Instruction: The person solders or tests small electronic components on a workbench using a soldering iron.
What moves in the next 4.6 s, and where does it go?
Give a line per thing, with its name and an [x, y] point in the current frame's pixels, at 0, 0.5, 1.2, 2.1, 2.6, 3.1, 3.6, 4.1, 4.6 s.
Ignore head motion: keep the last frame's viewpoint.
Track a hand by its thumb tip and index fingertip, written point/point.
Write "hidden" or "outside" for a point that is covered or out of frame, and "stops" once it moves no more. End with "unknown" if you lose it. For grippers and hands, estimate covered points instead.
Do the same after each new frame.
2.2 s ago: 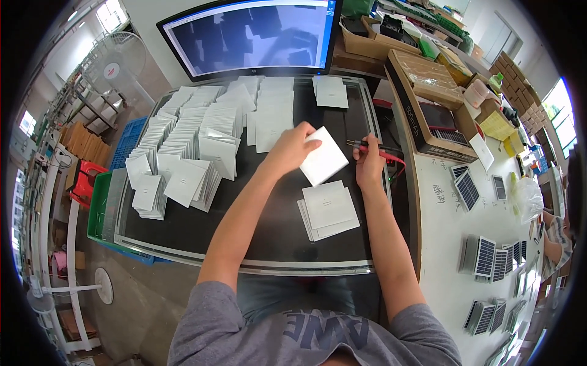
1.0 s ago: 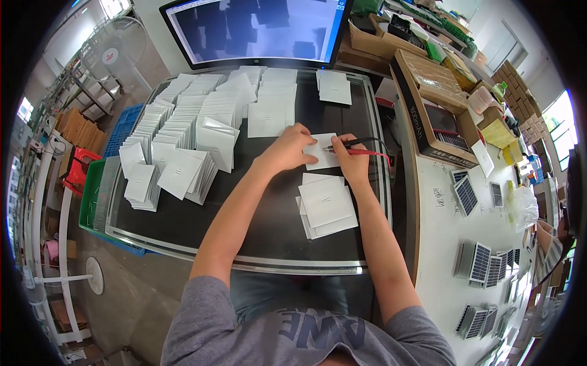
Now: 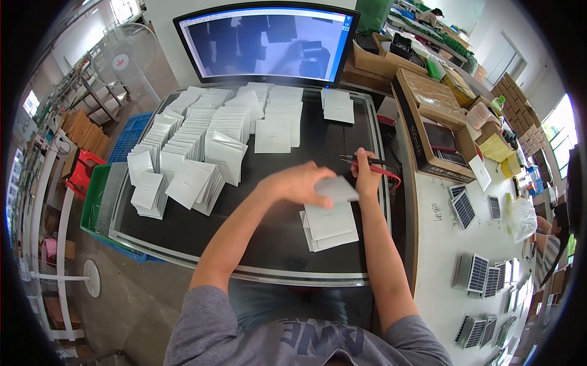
red and black test probes: [369, 165] [367, 166] [356, 166] [368, 165] [370, 165] [361, 164] [364, 165] [369, 164] [371, 165]
white square solar panel: [335, 190] [328, 216] [328, 216] hidden hidden hidden hidden hidden hidden
white square solar panel: [272, 136] [296, 152] [324, 169] [328, 211] [328, 211] [328, 211] [328, 211] hidden hidden
white square solar panel: hidden hidden [280, 132] [296, 144] [321, 170] [327, 170] [329, 170] [327, 213] [327, 213]
white square solar panel: hidden hidden hidden hidden [281, 131] [281, 131] [281, 131] [281, 131] [321, 167]
left hand: [324, 208]/[328, 177] [314, 173]/[296, 146] [320, 188]/[322, 161] [309, 168]/[295, 143] [318, 175]/[317, 162] [318, 191]/[317, 171] [322, 188]/[325, 161] [310, 177]/[301, 143] [319, 172]/[313, 160]
right hand: [359, 149]/[355, 156] [354, 151]/[350, 159] [333, 159]/[335, 162] [357, 149]/[351, 157] [358, 150]/[352, 158] [344, 154]/[343, 163] [348, 153]/[345, 161] [360, 149]/[354, 157] [360, 149]/[354, 158]

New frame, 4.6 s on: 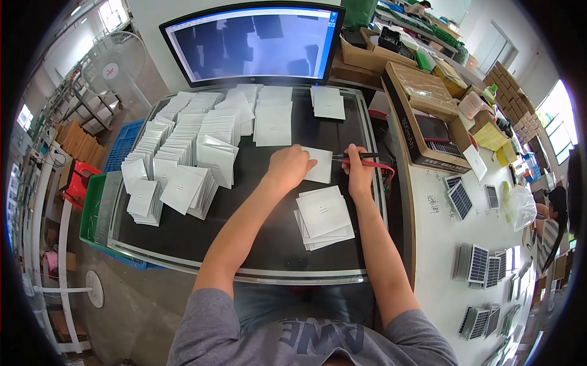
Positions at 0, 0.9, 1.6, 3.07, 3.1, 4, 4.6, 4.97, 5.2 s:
red and black test probes: [364, 160] [352, 161] [366, 161] [354, 161] [353, 161] [362, 158] [353, 161] stops
white square solar panel: [315, 165] [320, 165] [330, 204] [322, 213] [322, 213] hidden hidden hidden hidden
white square solar panel: [273, 130] [273, 130] [273, 130] [324, 170] [324, 170] [320, 207] stops
white square solar panel: hidden hidden hidden [272, 128] [272, 128] [272, 128] [316, 168] stops
left hand: [313, 170]/[306, 158] [314, 186]/[314, 157] [319, 217]/[319, 184] [321, 189]/[318, 159] [321, 189]/[319, 159] [304, 171]/[289, 139] [310, 187]/[311, 161] stops
right hand: [352, 145]/[347, 154] [331, 153]/[332, 159] [357, 145]/[350, 153] [334, 154]/[333, 164] [334, 154]/[333, 164] [352, 145]/[346, 153] [329, 152]/[331, 159] stops

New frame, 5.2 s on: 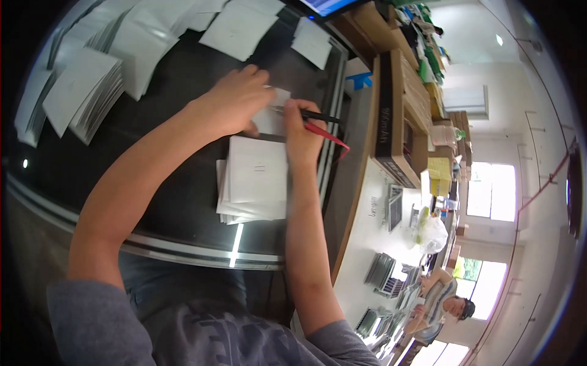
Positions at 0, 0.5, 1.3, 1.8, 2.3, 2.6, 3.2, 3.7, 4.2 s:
red and black test probes: [312, 122] [328, 127] [324, 127] [317, 123] [311, 121] [323, 124] [326, 127] [325, 125] [312, 121]
white square solar panel: [271, 112] [253, 169] [247, 166] [247, 166] [247, 166] [247, 166] hidden hidden hidden
white square solar panel: [234, 33] [234, 33] [261, 99] [272, 115] [271, 115] [271, 111] [248, 159] stops
white square solar panel: hidden hidden [237, 32] [237, 32] [237, 32] [237, 32] [235, 32] [267, 100] [270, 110]
left hand: [247, 130]/[264, 99] [237, 182]/[255, 133] [249, 110]/[248, 92] [247, 134]/[271, 102] [248, 132]/[274, 97] [250, 129]/[272, 91] [239, 70]/[238, 27] [257, 109]/[266, 88] [251, 125]/[266, 96]
right hand: [291, 102]/[290, 108] [328, 105]/[314, 108] [318, 103]/[303, 108] [301, 101]/[291, 110] [295, 100]/[285, 110] [312, 103]/[299, 110] [321, 104]/[307, 110] [318, 102]/[304, 108] [298, 100]/[289, 107]

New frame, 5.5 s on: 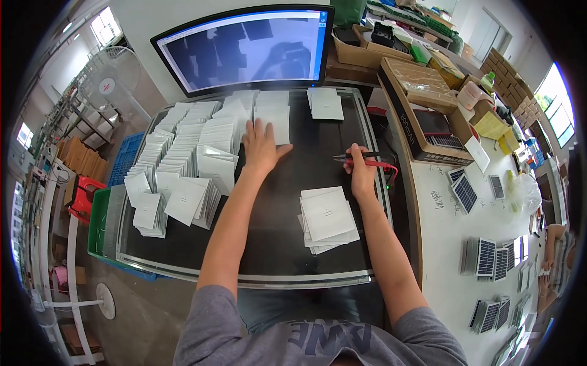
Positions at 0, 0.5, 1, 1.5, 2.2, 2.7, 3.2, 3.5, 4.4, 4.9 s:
red and black test probes: [367, 159] [362, 160] [351, 161] [366, 161] [367, 161] [359, 163] [359, 160] [357, 160] [371, 161] [366, 161]
white square solar panel: [271, 130] [323, 170] [322, 171] [316, 167] [326, 208] [326, 208] [326, 208] [326, 208] [326, 208] hidden
white square solar panel: hidden [272, 129] [272, 129] [272, 129] [288, 145] [311, 161] [326, 169] [325, 169] [327, 176] [322, 204]
left hand: [294, 152]/[276, 127] [314, 186]/[318, 163] [312, 188]/[318, 156] [310, 185]/[313, 155] [301, 164]/[284, 143] [309, 175]/[299, 164] [314, 187]/[316, 165] [315, 187]/[319, 162] [316, 198]/[313, 167] [297, 154]/[279, 130]
right hand: [355, 145]/[349, 154] [343, 150]/[339, 159] [329, 158]/[330, 163] [348, 148]/[344, 156] [353, 146]/[347, 154] [341, 154]/[335, 163] [342, 151]/[339, 159] [339, 152]/[338, 160] [359, 145]/[352, 154] [350, 148]/[345, 156]

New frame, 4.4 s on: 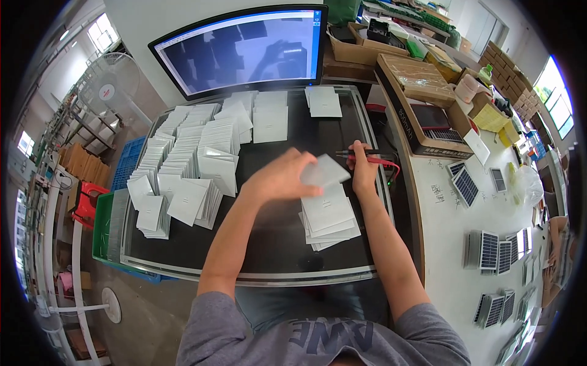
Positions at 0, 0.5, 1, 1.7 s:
red and black test probes: [369, 156] [364, 157] [362, 159] [351, 158]
white square solar panel: [325, 174] [321, 202] stops
white square solar panel: [271, 126] [277, 134] [312, 157] [319, 163]
left hand: [315, 196]/[310, 165] [294, 153]/[275, 130] [309, 170]/[304, 151] [314, 184]/[312, 163]
right hand: [356, 141]/[350, 150] [347, 144]/[342, 153] [339, 149]/[335, 159] [329, 153]/[331, 157]

